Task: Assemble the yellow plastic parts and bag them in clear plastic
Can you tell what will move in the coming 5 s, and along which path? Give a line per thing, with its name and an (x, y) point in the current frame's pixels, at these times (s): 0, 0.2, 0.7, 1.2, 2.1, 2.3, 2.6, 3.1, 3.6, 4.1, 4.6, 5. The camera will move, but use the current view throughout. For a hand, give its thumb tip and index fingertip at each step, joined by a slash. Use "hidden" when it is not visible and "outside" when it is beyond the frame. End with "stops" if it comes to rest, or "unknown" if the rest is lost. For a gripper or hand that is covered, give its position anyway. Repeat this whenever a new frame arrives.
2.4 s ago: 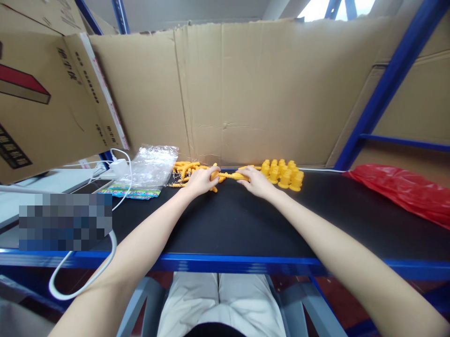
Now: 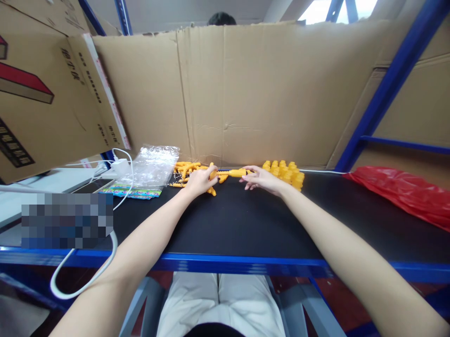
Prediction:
right hand: (242, 174)/(242, 172) (242, 172)/(243, 175) (242, 175)/(241, 167) (243, 175)/(241, 166) (242, 174)/(241, 166) (242, 172)/(242, 172) (242, 167)/(243, 177) (243, 169)/(242, 178) (242, 172)/(239, 172) (243, 165)/(239, 177) stops

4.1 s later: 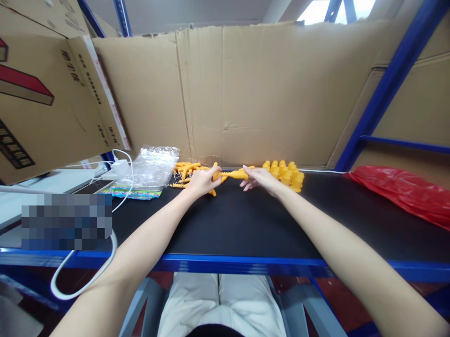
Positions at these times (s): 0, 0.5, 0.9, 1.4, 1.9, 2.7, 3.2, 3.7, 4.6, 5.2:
yellow T-handle corkscrew: (220, 174) (219, 173) (220, 174) (234, 162) (242, 168) stops
yellow bell-shaped plastic sleeve: (240, 174) (239, 173) (239, 174) (250, 160) (247, 173) (249, 176) (243, 175) stops
left hand: (220, 178)/(220, 171) (219, 177)/(219, 171) (220, 178)/(220, 170) (217, 174)/(220, 163) (216, 175)/(219, 166) (216, 176)/(220, 169) (216, 177)/(220, 172) (216, 177)/(220, 174) (223, 185)/(227, 177) (223, 185)/(224, 182)
right hand: (243, 166)/(239, 177) (242, 170)/(240, 175) (243, 167)/(240, 175) (251, 156)/(255, 160) (246, 174)/(248, 170) (250, 183)/(253, 170) (254, 179)/(256, 175) (253, 177)/(254, 175) (251, 178)/(252, 175) (253, 178)/(250, 170)

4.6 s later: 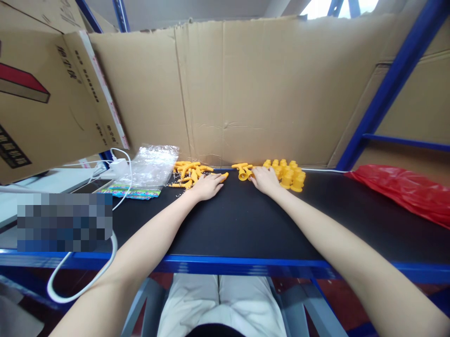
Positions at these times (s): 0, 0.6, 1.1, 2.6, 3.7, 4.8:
yellow T-handle corkscrew: (222, 176) (221, 176) (223, 183) (224, 187) (215, 171) (216, 173)
yellow bell-shaped plastic sleeve: hidden hidden (274, 176) (255, 183) (242, 175) (235, 172)
left hand: (223, 185)/(227, 176) (223, 184)/(224, 181) (217, 185)/(225, 183) (220, 191)/(219, 189) (212, 173)/(212, 170) (216, 177)/(216, 172)
right hand: (252, 177)/(252, 174) (254, 177)/(250, 169) (277, 165)/(270, 162) (260, 183)/(263, 186) (241, 184)/(243, 180) (240, 178)/(232, 166)

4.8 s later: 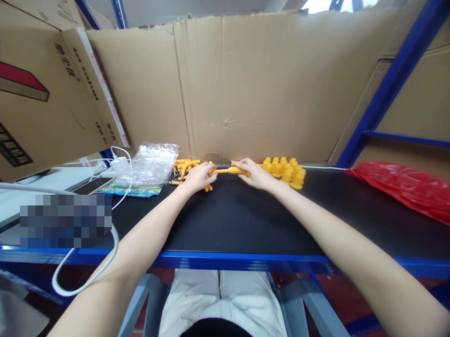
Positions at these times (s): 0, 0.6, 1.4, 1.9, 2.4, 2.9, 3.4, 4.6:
right hand: (240, 176)/(232, 164) (237, 171)/(240, 168) (238, 169)/(238, 169) (241, 160)/(238, 175) (238, 165)/(240, 176) (238, 172)/(239, 169) (238, 166)/(242, 177) (238, 175)/(236, 166)

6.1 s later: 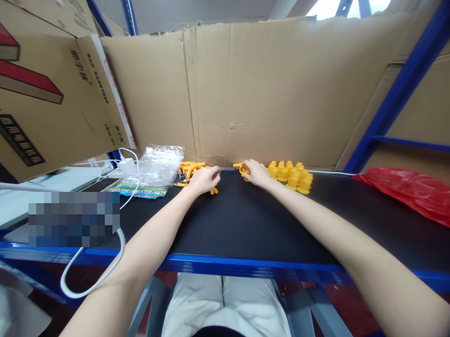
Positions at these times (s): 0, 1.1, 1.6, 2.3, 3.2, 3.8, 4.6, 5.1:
yellow T-handle corkscrew: hidden hidden (213, 181) (214, 182) (220, 182) (223, 180) (222, 178) (221, 174)
yellow bell-shaped plastic sleeve: hidden (272, 173) (261, 183) (247, 186) (247, 186) (243, 180) (243, 177) (242, 171)
left hand: (218, 175)/(221, 173) (218, 176)/(221, 176) (211, 176)/(218, 177) (210, 183)/(222, 179) (218, 185)/(220, 181) (220, 183)/(221, 180) (221, 182)/(221, 178) (220, 177)/(220, 172)
right hand: (243, 174)/(242, 167) (272, 177)/(273, 169) (260, 174)/(262, 178) (246, 192)/(249, 188) (254, 190)/(244, 185) (244, 184)/(238, 177) (243, 183)/(240, 172) (243, 173)/(241, 169)

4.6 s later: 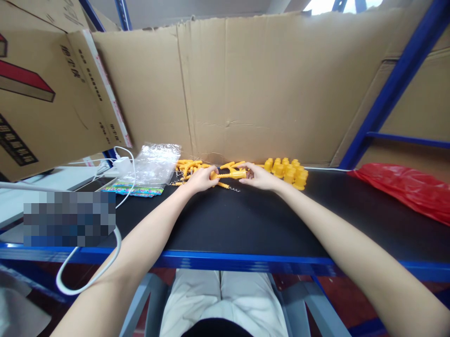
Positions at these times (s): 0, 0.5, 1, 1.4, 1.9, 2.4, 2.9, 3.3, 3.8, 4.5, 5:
yellow T-handle corkscrew: (219, 176) (218, 172) (219, 172) (219, 172) (219, 172) (220, 172) (220, 173) (219, 173) (240, 152) (225, 166) (226, 166)
yellow bell-shaped plastic sleeve: (240, 174) (238, 169) (239, 170) (238, 170) (239, 170) (239, 172) (238, 172) (238, 172) (255, 155) (231, 172) (231, 173)
right hand: (240, 181)/(236, 169) (239, 171)/(238, 167) (241, 165)/(239, 175) (240, 170)/(242, 172) (241, 176)/(241, 166) (243, 162)/(240, 177) (242, 172)/(238, 173) (242, 169)/(239, 173) (252, 158)/(258, 155) (230, 175)/(228, 169) (229, 177)/(231, 174)

